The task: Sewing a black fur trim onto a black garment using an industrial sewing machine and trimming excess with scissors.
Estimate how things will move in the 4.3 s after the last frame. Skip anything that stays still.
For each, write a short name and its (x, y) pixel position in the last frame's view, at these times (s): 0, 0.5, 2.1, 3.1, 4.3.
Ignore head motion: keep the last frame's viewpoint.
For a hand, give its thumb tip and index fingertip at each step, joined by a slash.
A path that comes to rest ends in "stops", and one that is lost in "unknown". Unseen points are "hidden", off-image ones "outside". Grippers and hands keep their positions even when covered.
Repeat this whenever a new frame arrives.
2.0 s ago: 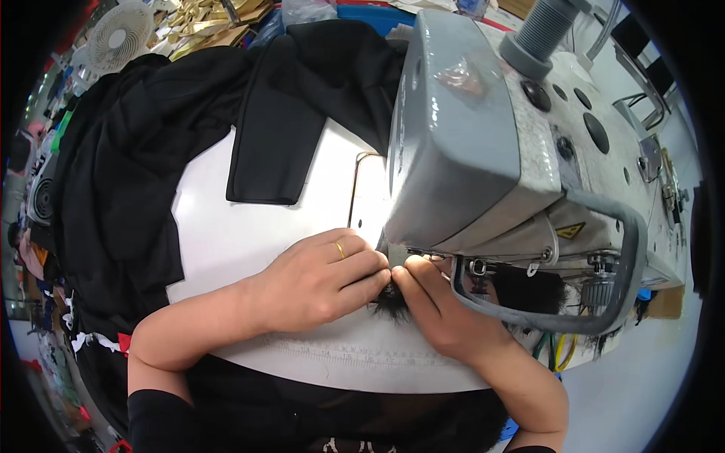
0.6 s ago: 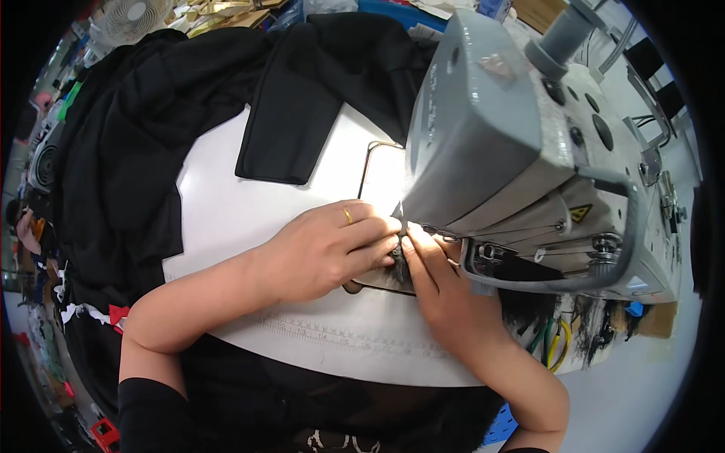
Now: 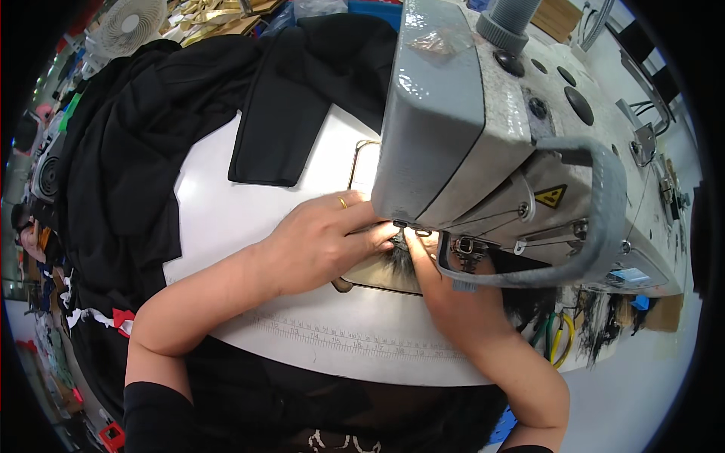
black garment with fur edging: (198, 102) (201, 94) (182, 117) (203, 140) (121, 194)
left hand: (381, 256)/(389, 238) (384, 256)/(387, 241) (359, 228)/(362, 219) (101, 134)/(103, 127) (138, 178)/(149, 155)
right hand: (434, 273)/(417, 240) (434, 271)/(416, 242) (448, 289)/(422, 257) (468, 273)/(456, 241) (302, 283)/(293, 236)

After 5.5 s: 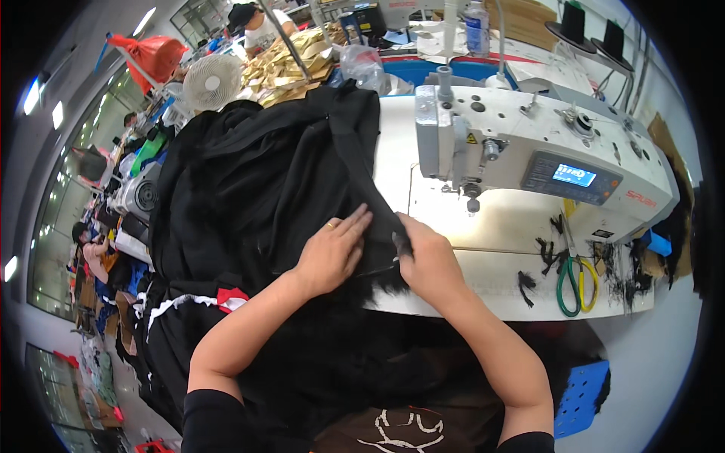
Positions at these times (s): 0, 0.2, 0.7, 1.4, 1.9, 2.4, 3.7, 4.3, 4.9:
black garment with fur edging: (272, 187) (281, 189) (303, 188) (321, 165) (301, 205) (315, 187) stops
long black fur trim strip: hidden hidden hidden hidden (460, 365) (436, 390) (486, 350) (483, 323) (494, 299)
green and yellow handled scissors: (573, 266) (573, 266) (573, 266) (573, 266) (573, 266) (573, 266) (573, 266) (569, 260) (585, 303)
left hand: (359, 244)/(368, 211) (374, 221)/(365, 193) (413, 217)/(410, 205) (416, 191)/(433, 176) (350, 227)/(365, 201) (411, 373)/(414, 365) (473, 349)/(484, 326) (494, 317)/(491, 315) (500, 295)/(497, 290)
right hand: (402, 245)/(401, 223) (399, 275)/(408, 255) (450, 250)/(452, 247) (428, 261)/(441, 236) (454, 322)/(452, 312) (458, 390)/(449, 379) (505, 334)/(512, 311) (568, 276)/(578, 251) (566, 317)/(581, 286)

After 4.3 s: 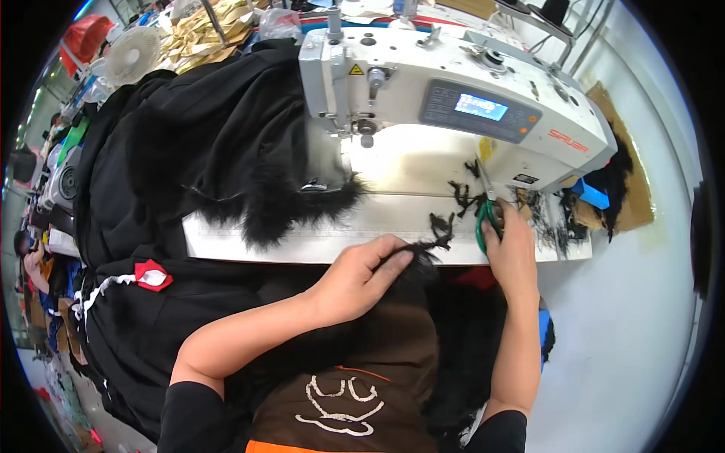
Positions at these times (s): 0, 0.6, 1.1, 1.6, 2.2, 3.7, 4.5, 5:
black garment with fur edging: (210, 142) (210, 142) (210, 142) (210, 142) (210, 142) (240, 136) (239, 125) (237, 129)
long black fur trim strip: (397, 270) (406, 243) (425, 251) (432, 276) (385, 245) (392, 193) (388, 188) (384, 188)
green and yellow handled scissors: (491, 204) (512, 247) (474, 297) (496, 261) (482, 193) stops
left hand: (407, 262)/(406, 261) (411, 238)/(409, 233) (433, 248)/(429, 246) (436, 270)/(432, 269) (385, 248)/(384, 235) (329, 227)/(333, 209) (328, 213)/(341, 188) (326, 217)/(340, 191)
right hand: (491, 221)/(500, 196) (493, 263)/(507, 231) (453, 313)/(464, 281) (483, 259)/(499, 244) (433, 209)/(427, 192) (391, 189)/(372, 178) (392, 192)/(374, 180) (398, 196)/(360, 183)

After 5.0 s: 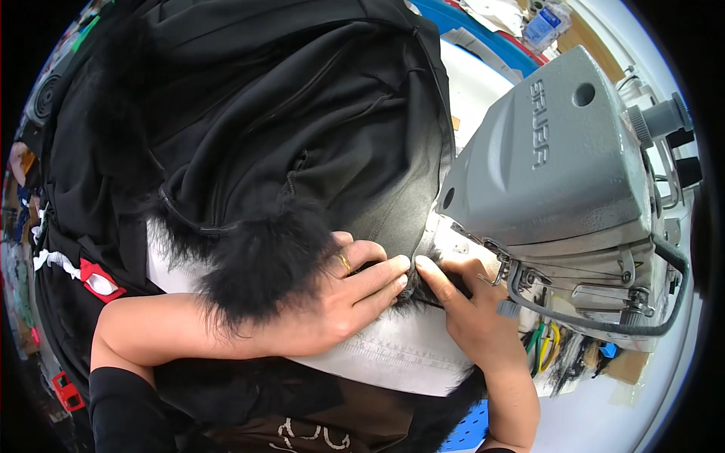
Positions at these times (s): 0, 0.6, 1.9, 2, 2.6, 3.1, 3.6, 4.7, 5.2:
black garment with fur edging: (278, 125) (287, 128) (299, 114) (304, 114) (300, 93) (301, 91) (289, 88) (297, 84) (302, 92)
long black fur trim strip: (453, 294) (442, 294) (452, 406) (453, 409) (463, 388) (470, 376) stops
left hand: (365, 303)/(398, 274) (376, 297)/(399, 272) (382, 294)/(401, 269) (383, 291)/(400, 266) (392, 267)/(405, 245) (396, 262)/(412, 244) (392, 263)/(405, 245) (394, 260)/(412, 247) (398, 252)/(407, 240)
right hand: (456, 294)/(423, 264) (442, 300)/(419, 265) (431, 302)/(422, 270) (423, 300)/(419, 270) (439, 282)/(431, 262) (450, 281)/(442, 262) (450, 269)/(441, 248) (453, 285)/(442, 263) (458, 278)/(448, 255)

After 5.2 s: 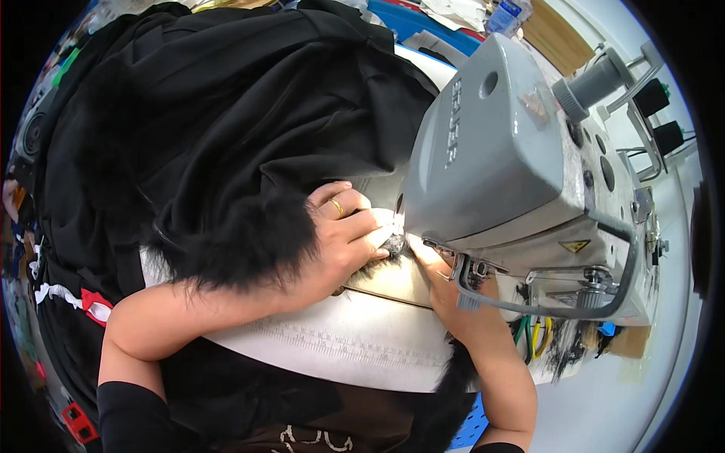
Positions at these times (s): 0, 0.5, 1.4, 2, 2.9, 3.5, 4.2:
black garment with fur edging: (249, 125) (232, 129) (236, 123) (235, 127) (235, 130) (240, 120) (242, 121)
long black fur trim strip: (457, 374) (448, 396) (265, 307) (299, 339) (312, 349) (318, 343) (322, 340)
left hand: (368, 258)/(376, 246) (355, 276)/(367, 256) (358, 266)/(364, 248) (358, 261)/(362, 252) (341, 290)/(368, 262) (350, 276)/(373, 248) (355, 264)/(361, 248)
right hand: (437, 277)/(423, 255) (420, 280)/(407, 256) (261, 345)/(273, 331) (406, 284)/(394, 257) (377, 305)/(386, 271) (405, 278)/(404, 253) (403, 267)/(403, 242)

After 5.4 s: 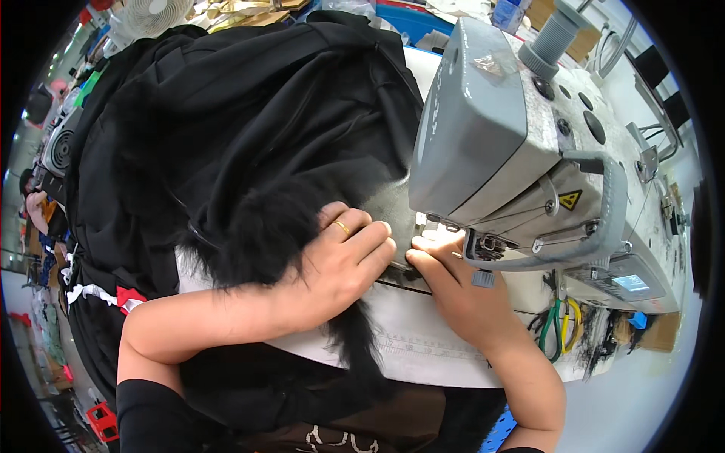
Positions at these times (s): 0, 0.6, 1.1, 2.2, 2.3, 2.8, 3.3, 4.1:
long black fur trim strip: (355, 340) (342, 335) (343, 327) (342, 330) (342, 331) (332, 332) (339, 326) (346, 327)
left hand: (370, 268)/(385, 246) (343, 265)/(371, 247) (366, 252)/(387, 237) (373, 244)/(387, 232) (369, 248)/(381, 235) (352, 263)/(377, 241) (366, 249)/(382, 232) (367, 249)/(374, 233)
right hand: (437, 273)/(421, 255) (446, 278)/(424, 263) (475, 274)/(454, 254) (460, 269)/(442, 250) (461, 270)/(443, 253) (480, 282)/(444, 257) (488, 283)/(478, 258) (493, 278)/(498, 271)

